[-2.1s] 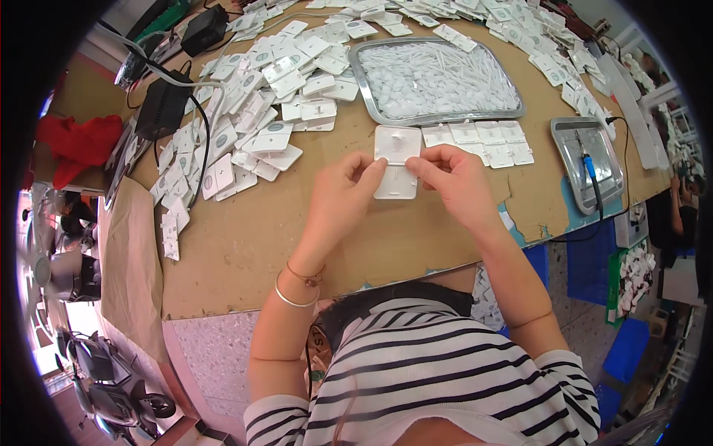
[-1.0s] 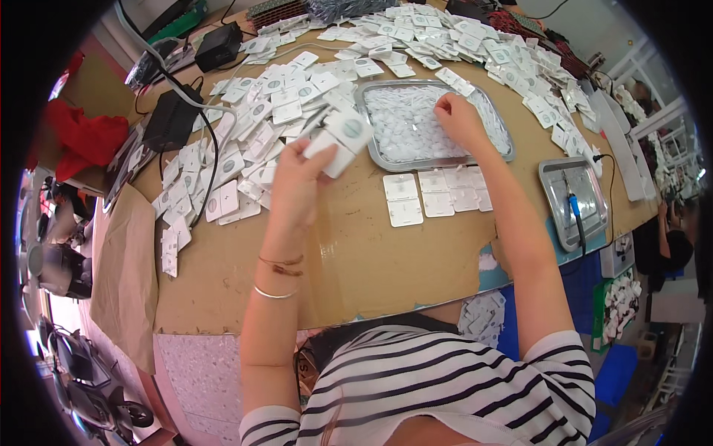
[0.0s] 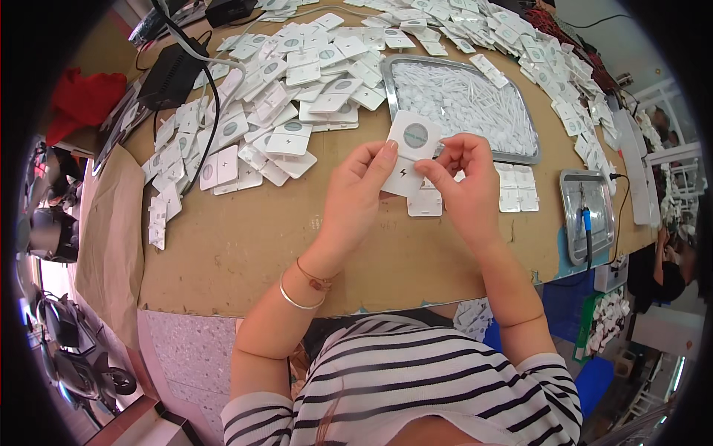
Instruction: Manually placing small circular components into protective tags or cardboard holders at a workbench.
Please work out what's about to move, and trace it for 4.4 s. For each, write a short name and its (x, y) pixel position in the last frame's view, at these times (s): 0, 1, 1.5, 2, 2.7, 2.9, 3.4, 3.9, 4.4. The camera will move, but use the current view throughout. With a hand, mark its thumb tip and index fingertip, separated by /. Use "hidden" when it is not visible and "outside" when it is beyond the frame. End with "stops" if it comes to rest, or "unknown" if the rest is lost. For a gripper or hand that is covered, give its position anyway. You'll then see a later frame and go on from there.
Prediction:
white hinged plastic holder: (408, 153) (420, 163) (375, 149) (370, 150) (388, 157) (389, 159) (396, 165) (406, 177) (390, 192)
left hand: (389, 147)/(402, 152) (406, 164)/(407, 160) (380, 149)/(382, 136) (378, 146)/(384, 139) (404, 161)/(403, 145) (406, 167)/(401, 147) (416, 175)/(415, 150) (397, 175)/(393, 174) (365, 127)/(336, 131)
right hand: (426, 159)/(436, 157) (433, 179)/(435, 179) (455, 111)/(451, 100) (474, 96)/(460, 90) (432, 155)/(427, 145) (428, 154)/(424, 150) (419, 153)/(424, 149) (419, 158)/(431, 139) (456, 136)/(455, 129)

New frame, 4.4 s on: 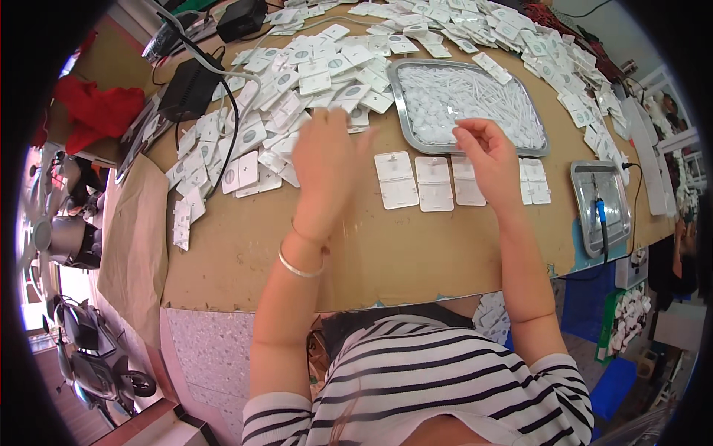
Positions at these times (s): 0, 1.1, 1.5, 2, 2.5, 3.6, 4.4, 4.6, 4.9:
white hinged plastic holder: (349, 98) (369, 116) (387, 144) (409, 149) (413, 157) (366, 144) (367, 147) (371, 150) (400, 159)
left hand: (373, 130)/(346, 135) (367, 121)/(358, 105) (402, 153)/(388, 135) (409, 158)/(412, 151) (408, 162)/(408, 156) (366, 135)/(376, 144) (386, 144)/(386, 154) (383, 146)/(403, 157) (372, 138)/(426, 162)
right hand: (460, 133)/(459, 126) (467, 101)/(467, 96) (439, 148)/(433, 141) (433, 157)/(429, 150) (427, 166)/(432, 170) (458, 96)/(454, 97) (485, 139)/(484, 131) (469, 141)/(460, 132) (424, 154)/(432, 129)

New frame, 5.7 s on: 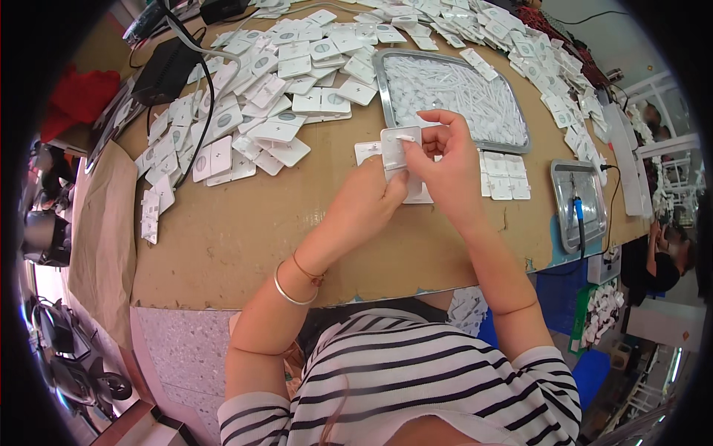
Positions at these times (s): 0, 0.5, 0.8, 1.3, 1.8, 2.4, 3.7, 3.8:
white hinged plastic holder: (402, 163) (350, 177) (347, 181) stops
white hinged plastic holder: (277, 126) (277, 126) (277, 126) (274, 96) (271, 67) (371, 132) (386, 144) (384, 144)
left hand: (401, 177)/(400, 177) (335, 168)/(330, 186) (333, 169)/(310, 188) (299, 123)/(286, 75) (269, 91)/(256, 81) (371, 138)/(367, 126) (373, 149)/(376, 149) (372, 150)/(374, 150)
right hand: (404, 146)/(420, 121) (397, 156)/(403, 131) (409, 151)/(411, 132) (444, 118)/(444, 105) (435, 82)/(439, 76) (414, 131)/(418, 125) (394, 158)/(402, 157) (392, 160)/(399, 157)

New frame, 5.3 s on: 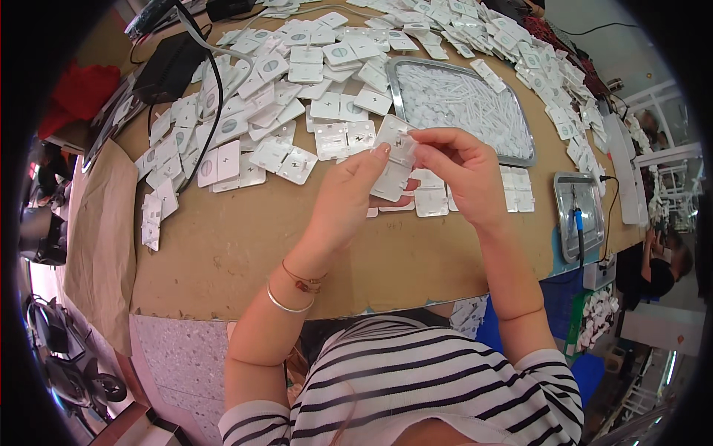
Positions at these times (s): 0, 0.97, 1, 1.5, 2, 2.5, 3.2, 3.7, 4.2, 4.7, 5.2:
white hinged plastic holder: (393, 158) (402, 163) (402, 163) (407, 166) (406, 218) (292, 212) (318, 182) stops
white hinged plastic holder: (284, 159) (284, 159) (284, 159) (284, 159) (284, 159) (289, 154) (385, 151) (357, 139) (389, 151) (402, 159) (401, 166)
left hand: (382, 147)/(406, 156) (389, 153)/(414, 167) (390, 154)/(414, 168) (409, 172)/(404, 166) (406, 231)/(400, 223) (284, 215)/(275, 225) (385, 147)/(382, 148) (366, 143)/(364, 136) (394, 160)/(390, 151) (408, 172)/(404, 165) (391, 160)/(397, 168)
right hand: (421, 152)/(413, 142) (412, 150)/(430, 129) (411, 150)/(430, 129) (425, 170)/(426, 130) (411, 226)/(411, 216) (306, 171)/(303, 153) (439, 93)/(422, 100) (429, 89)/(430, 83) (449, 128)/(441, 114) (424, 176)/(417, 163) (413, 172)/(417, 173)

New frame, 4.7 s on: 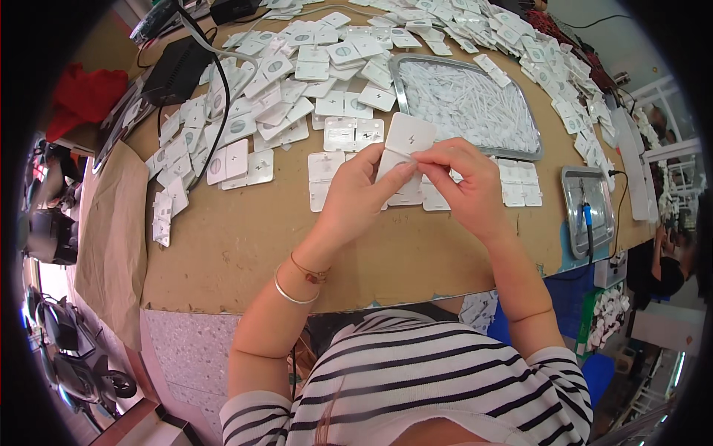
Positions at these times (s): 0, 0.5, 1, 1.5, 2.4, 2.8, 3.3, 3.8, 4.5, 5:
white hinged plastic holder: (404, 153) (404, 160) (409, 166) (394, 146) (392, 161) (397, 162) (279, 202) (293, 190) stops
white hinged plastic holder: (353, 135) (353, 135) (353, 135) (353, 135) (353, 135) (353, 135) (353, 135) (353, 135) (351, 138) (428, 140)
left hand: (411, 165)/(408, 159) (393, 154)/(400, 163) (396, 169)/(399, 174) (376, 149)/(391, 160) (379, 153)/(415, 168) (391, 164)/(416, 181) (272, 196)/(261, 216) (362, 133)/(385, 108) (355, 130)/(356, 114) (414, 142)/(412, 136)
right hand: (427, 169)/(420, 156) (416, 166)/(421, 167) (417, 177)/(420, 179) (451, 115)/(451, 109) (410, 154)/(420, 143) (408, 150)/(424, 124) (394, 153)/(390, 140) (481, 90)/(480, 85) (436, 91)/(439, 90) (431, 146)/(430, 138)

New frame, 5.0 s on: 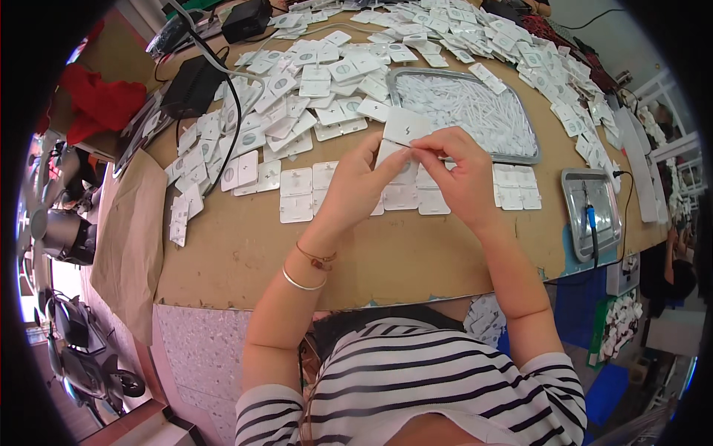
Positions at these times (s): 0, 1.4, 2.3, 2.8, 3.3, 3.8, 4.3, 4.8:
white hinged plastic holder: (402, 145) (408, 153) (410, 153) (413, 157) (413, 166) (400, 161) (359, 144) (374, 154)
left hand: (404, 151)/(405, 146) (396, 158)/(401, 161) (391, 161)/(396, 162) (402, 172)/(395, 173) (395, 187)/(386, 192) (385, 174)/(384, 177) (356, 144)/(372, 157) (368, 149)/(411, 158)
right hand: (421, 153)/(419, 147) (421, 160)/(418, 154) (420, 167)/(419, 158) (422, 169)/(423, 161) (416, 186)/(412, 174) (411, 189)/(411, 186) (443, 123)/(449, 120) (433, 161)/(421, 150)

